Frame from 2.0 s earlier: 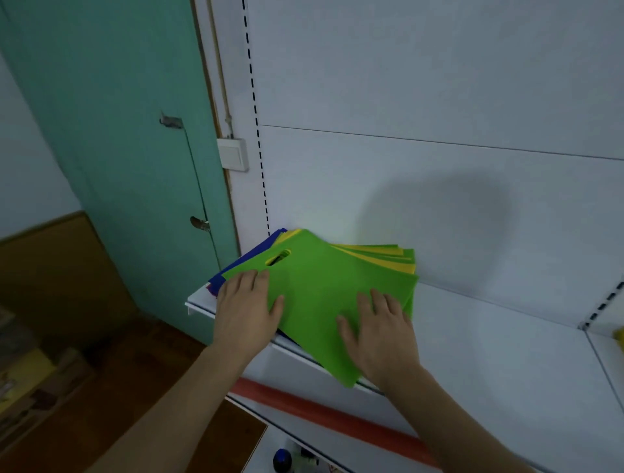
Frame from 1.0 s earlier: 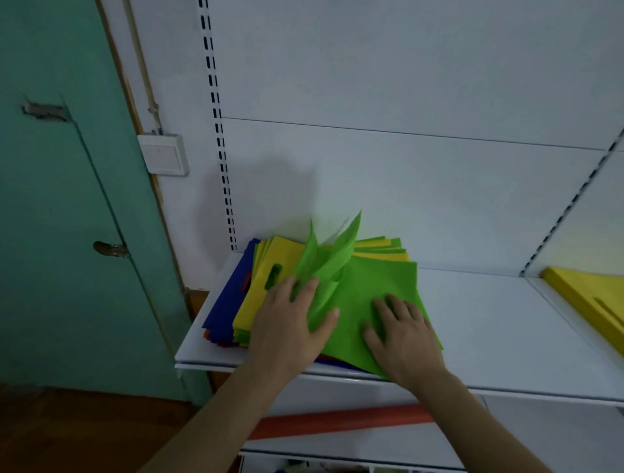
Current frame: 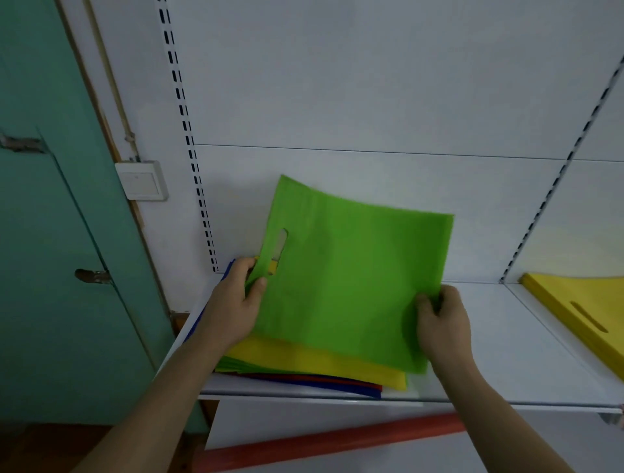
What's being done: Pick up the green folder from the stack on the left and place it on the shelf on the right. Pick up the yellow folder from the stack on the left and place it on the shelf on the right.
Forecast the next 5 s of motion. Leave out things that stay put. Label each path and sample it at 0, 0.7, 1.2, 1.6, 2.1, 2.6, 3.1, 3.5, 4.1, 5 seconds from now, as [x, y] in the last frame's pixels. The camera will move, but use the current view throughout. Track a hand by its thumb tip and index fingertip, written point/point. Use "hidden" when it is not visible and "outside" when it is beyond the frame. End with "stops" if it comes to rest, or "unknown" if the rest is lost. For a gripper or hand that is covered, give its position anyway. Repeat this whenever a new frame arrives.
green flat bags with cut-out handle: [349, 276] [372, 264] [496, 331] outside outside outside outside outside outside outside
left hand: [264, 281]/[264, 272] [294, 270]/[300, 275] [405, 306]/[403, 277] [601, 357]/[611, 351] outside outside outside outside outside outside
right hand: [425, 299]/[426, 299] [456, 309]/[468, 283] outside outside outside outside outside outside outside outside

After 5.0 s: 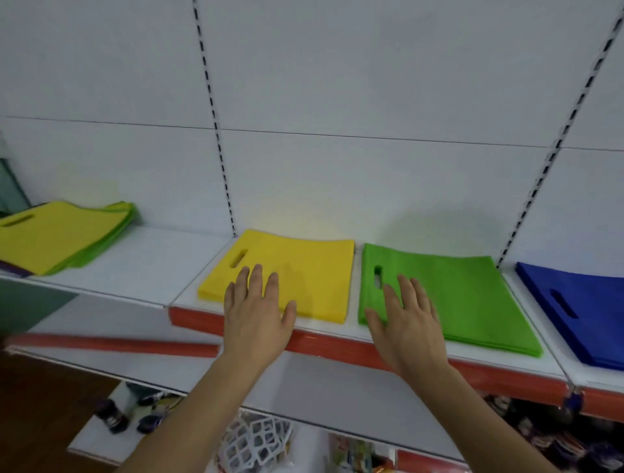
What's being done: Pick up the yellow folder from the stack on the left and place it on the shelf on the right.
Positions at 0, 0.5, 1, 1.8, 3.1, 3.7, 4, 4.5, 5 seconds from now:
yellow flat bags with cut-out handle: [54, 234] [54, 234] [54, 234] [54, 234] [72, 241] [88, 233] [85, 197] [103, 204] [163, 261]
left hand: [291, 304]/[271, 282] [82, 353]/[66, 324] outside outside [5, 222]/[22, 222] [11, 217]/[20, 212] outside/[5, 206] [18, 202]/[29, 208] [81, 232]/[87, 215]
right hand: [369, 311]/[388, 292] [169, 345]/[207, 314] [64, 296]/[104, 277] [41, 254]/[84, 246] [70, 252]/[101, 253] [102, 246]/[106, 244] [77, 227]/[74, 230] [77, 241]/[85, 231] [121, 329]/[128, 308]

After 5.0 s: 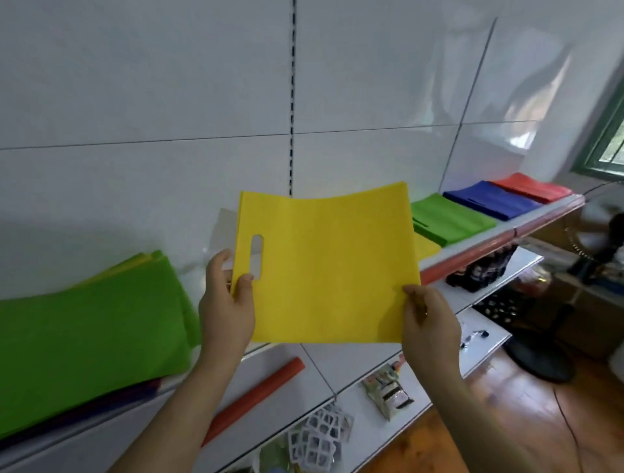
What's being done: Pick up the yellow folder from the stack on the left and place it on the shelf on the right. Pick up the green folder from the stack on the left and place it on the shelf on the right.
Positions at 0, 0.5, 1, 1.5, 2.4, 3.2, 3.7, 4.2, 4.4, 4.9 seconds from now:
yellow flat bags with cut-out handle: [327, 268] [398, 271] [373, 245] [357, 255] [342, 242] stops
green flat bags with cut-out handle: [88, 336] [88, 336] [88, 336] [88, 336] [88, 336] [88, 336] [88, 336] [88, 336] [108, 339] [137, 327]
left hand: [245, 276]/[234, 256] [350, 284]/[348, 266] [348, 259]/[336, 249] [349, 265]/[332, 260] [359, 263]/[331, 263] [213, 400]/[158, 395] [65, 417]/outside [18, 399]/outside [17, 400]/outside [38, 401]/[25, 366]
right hand: [413, 306]/[404, 290] [487, 298]/[476, 280] [441, 249]/[436, 232] [410, 256]/[412, 244] [400, 251]/[395, 243] [291, 351]/[282, 317] [164, 356]/[178, 323] [135, 350]/[160, 335] [140, 351]/[162, 331] [146, 351]/[167, 327]

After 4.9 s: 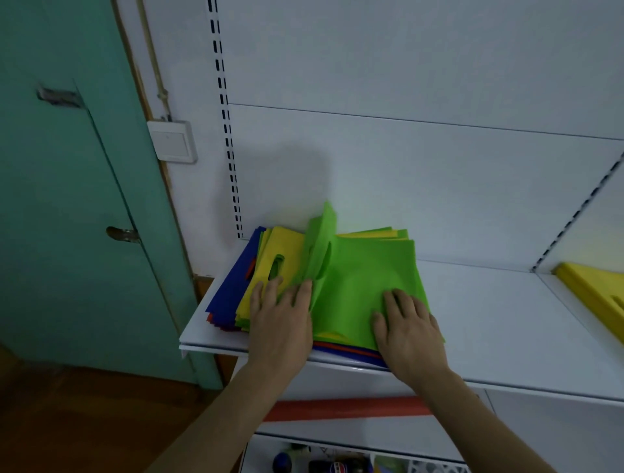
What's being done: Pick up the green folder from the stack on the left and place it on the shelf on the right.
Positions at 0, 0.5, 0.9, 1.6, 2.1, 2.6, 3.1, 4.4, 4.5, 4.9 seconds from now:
green flat bags with cut-out handle: [359, 288] [357, 288] [355, 288] [372, 239] [450, 281] outside outside outside outside outside
left hand: [307, 316]/[305, 285] [297, 284]/[292, 251] [296, 271]/[293, 257] [292, 256]/[300, 249] [368, 272]/[365, 260] [617, 344]/[617, 317] outside outside outside outside
right hand: [378, 317]/[391, 304] [412, 314]/[427, 304] [419, 314]/[424, 315] [441, 294]/[440, 298] [578, 349]/[587, 336] outside outside outside outside outside

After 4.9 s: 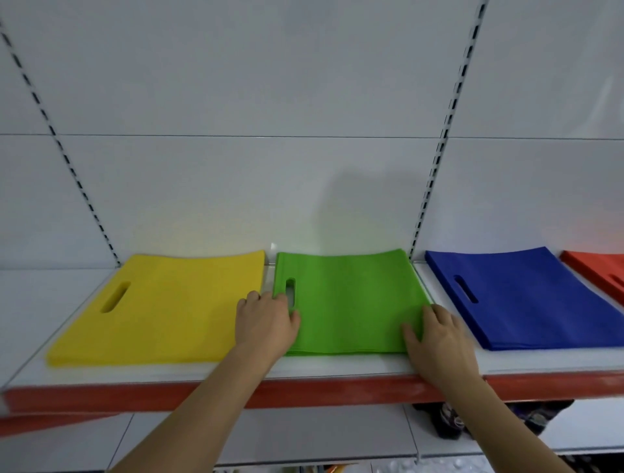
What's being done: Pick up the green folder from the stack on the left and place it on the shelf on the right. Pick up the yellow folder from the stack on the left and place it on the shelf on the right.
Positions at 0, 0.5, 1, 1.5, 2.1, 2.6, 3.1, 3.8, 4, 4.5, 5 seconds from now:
left hand: [297, 309]/[281, 308] [285, 313]/[270, 298] [174, 355]/[151, 330] outside outside outside outside outside outside outside outside
right hand: [406, 327]/[424, 316] [389, 322]/[404, 303] [263, 353]/[289, 317] outside/[31, 385] outside outside outside outside outside outside outside

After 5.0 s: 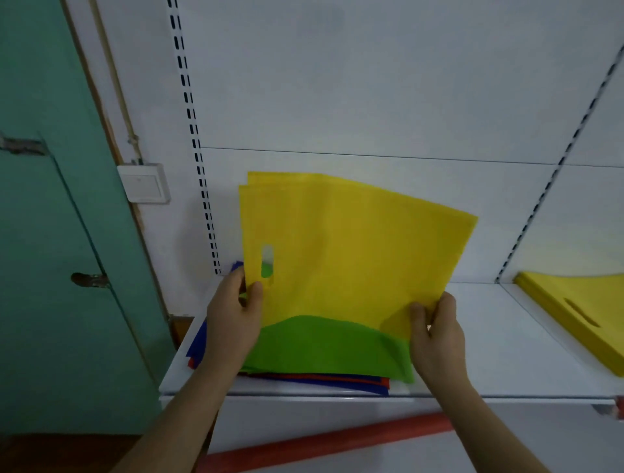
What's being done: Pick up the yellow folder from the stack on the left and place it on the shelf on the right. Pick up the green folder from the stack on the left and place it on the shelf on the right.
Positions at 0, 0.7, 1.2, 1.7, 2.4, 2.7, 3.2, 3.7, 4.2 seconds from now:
yellow flat bags with cut-out handle: [346, 254] [439, 298] outside outside [553, 322] [539, 321] [528, 320] [530, 299] [530, 299]
left hand: [259, 283]/[262, 276] [350, 298]/[350, 289] [555, 344]/[569, 338] [613, 340]/[599, 319] [597, 336]/[564, 317] [597, 340]/[564, 326] [598, 340]/[562, 324] [613, 356]/[556, 334] [544, 414]/[474, 383]
right hand: [419, 308]/[422, 314] [562, 373]/[579, 371] outside outside outside outside outside outside [618, 399]/[586, 361]

